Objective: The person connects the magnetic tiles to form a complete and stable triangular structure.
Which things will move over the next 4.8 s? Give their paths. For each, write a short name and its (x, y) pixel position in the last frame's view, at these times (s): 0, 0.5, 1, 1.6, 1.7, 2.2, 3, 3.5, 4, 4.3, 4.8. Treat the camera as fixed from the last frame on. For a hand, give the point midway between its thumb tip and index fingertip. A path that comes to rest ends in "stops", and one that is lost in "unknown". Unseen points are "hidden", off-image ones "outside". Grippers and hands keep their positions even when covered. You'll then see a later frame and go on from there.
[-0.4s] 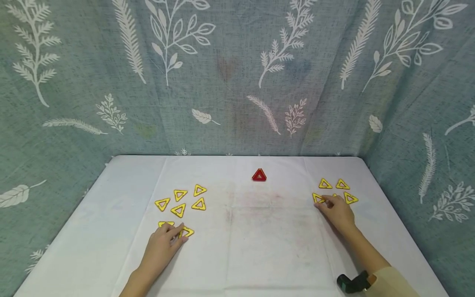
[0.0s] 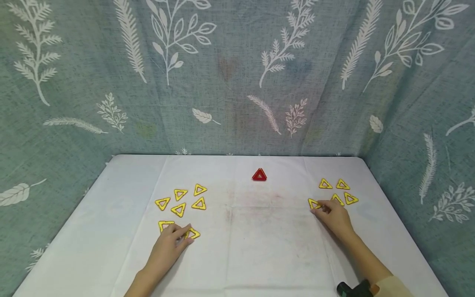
yellow and red triangular magnetic tile: (192, 234) (205, 234) (217, 235) (234, 233) (238, 233) (250, 230) (258, 231) stops
yellow and red triangular magnetic tile: (314, 205) (306, 212) (298, 218) (288, 221) (285, 222) (276, 224) (267, 229) stops
left hand: (184, 232) (197, 232) (210, 232) (227, 230) (230, 229) (242, 227) (251, 229) (249, 229) (226, 228) (209, 226) (178, 223)
right hand: (306, 206) (297, 214) (289, 220) (279, 224) (276, 224) (267, 226) (259, 230) stops

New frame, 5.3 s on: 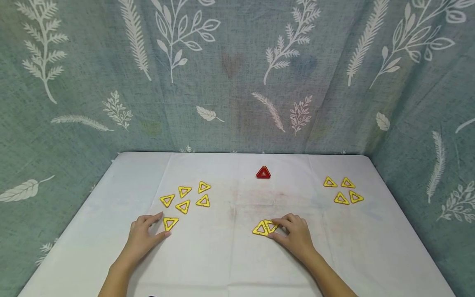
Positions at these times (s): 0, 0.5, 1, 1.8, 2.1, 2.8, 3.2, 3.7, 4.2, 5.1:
yellow and red triangular magnetic tile: (170, 223) (177, 227) (188, 229) (217, 229) (229, 227) (246, 227) (250, 227) (252, 226) (254, 222) (255, 220)
left hand: (159, 222) (166, 226) (177, 227) (206, 228) (218, 226) (235, 225) (240, 226) (242, 224) (243, 221) (235, 215)

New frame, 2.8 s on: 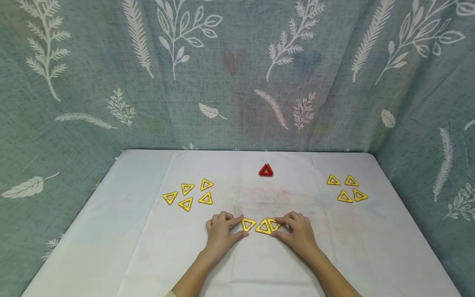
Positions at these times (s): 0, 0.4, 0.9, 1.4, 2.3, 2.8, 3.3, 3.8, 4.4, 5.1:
yellow and red triangular magnetic tile: (248, 224) (252, 225) (255, 223) (256, 220) stops
yellow and red triangular magnetic tile: (206, 199) (206, 199) (206, 199) (206, 199) (206, 199) (206, 199) (206, 198) (211, 202) (221, 214) (235, 226)
left hand: (237, 223) (242, 224) (244, 222) (246, 219) (238, 212) (203, 198) (198, 197) (201, 202) (210, 215) (224, 228)

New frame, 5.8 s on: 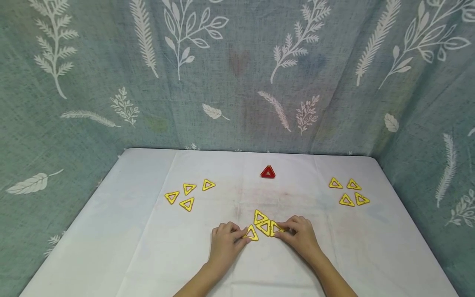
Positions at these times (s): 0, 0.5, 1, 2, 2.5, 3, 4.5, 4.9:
yellow and red triangular magnetic tile: (252, 233) (256, 234) (258, 234) (258, 236) (258, 236) (258, 237) (265, 244) (266, 242)
left hand: (241, 235) (246, 235) (247, 236) (249, 214) (247, 217) (249, 220) (256, 223) (255, 224)
right hand: (267, 229) (267, 230) (267, 230) (267, 230) (269, 231) (270, 228) (258, 235) (258, 240)

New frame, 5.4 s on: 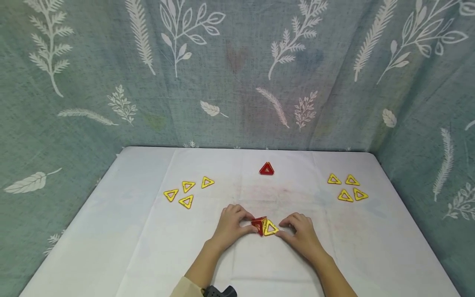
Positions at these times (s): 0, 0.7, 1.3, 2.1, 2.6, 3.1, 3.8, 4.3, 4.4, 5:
yellow and red triangular magnetic tile: (260, 228) (261, 228) (264, 227) (266, 218) (265, 205) (266, 194) (266, 183) stops
yellow and red triangular magnetic tile: (260, 220) (261, 221) (263, 221) (266, 214) (266, 201) (266, 191) (266, 180) stops
yellow and red triangular magnetic tile: (258, 227) (261, 227) (262, 227) (264, 216) (264, 204) (264, 192) (264, 181) stops
yellow and red triangular magnetic tile: (270, 229) (273, 227) (268, 225) (268, 216) (268, 204) (268, 193) (267, 181) stops
left hand: (246, 224) (247, 225) (248, 227) (251, 217) (251, 205) (252, 193) (252, 182) (248, 187) (246, 189) (228, 202)
right hand: (268, 230) (270, 228) (260, 228) (262, 218) (261, 205) (262, 193) (262, 182) (265, 184) (268, 184) (287, 195)

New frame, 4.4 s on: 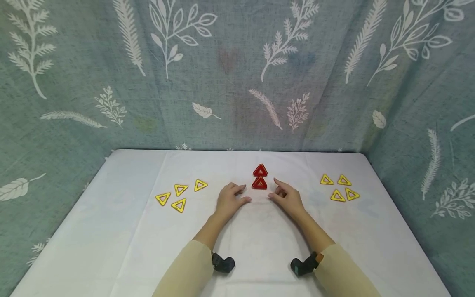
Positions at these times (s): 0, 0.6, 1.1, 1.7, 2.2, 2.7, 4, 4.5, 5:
yellow triangular magnetic tile: (180, 205) (180, 205) (180, 205) (178, 205) (181, 206) (187, 210) (220, 219) (231, 222) (245, 226)
yellow triangular magnetic tile: (337, 196) (337, 196) (337, 196) (336, 196) (336, 196) (328, 197) (309, 215) (299, 221) (286, 229)
left hand: (240, 192) (222, 205) (196, 205) (166, 204) (170, 206) (178, 210) (211, 219) (223, 222) (236, 226)
right hand: (262, 186) (281, 197) (303, 197) (323, 194) (329, 197) (323, 198) (302, 215) (292, 221) (279, 230)

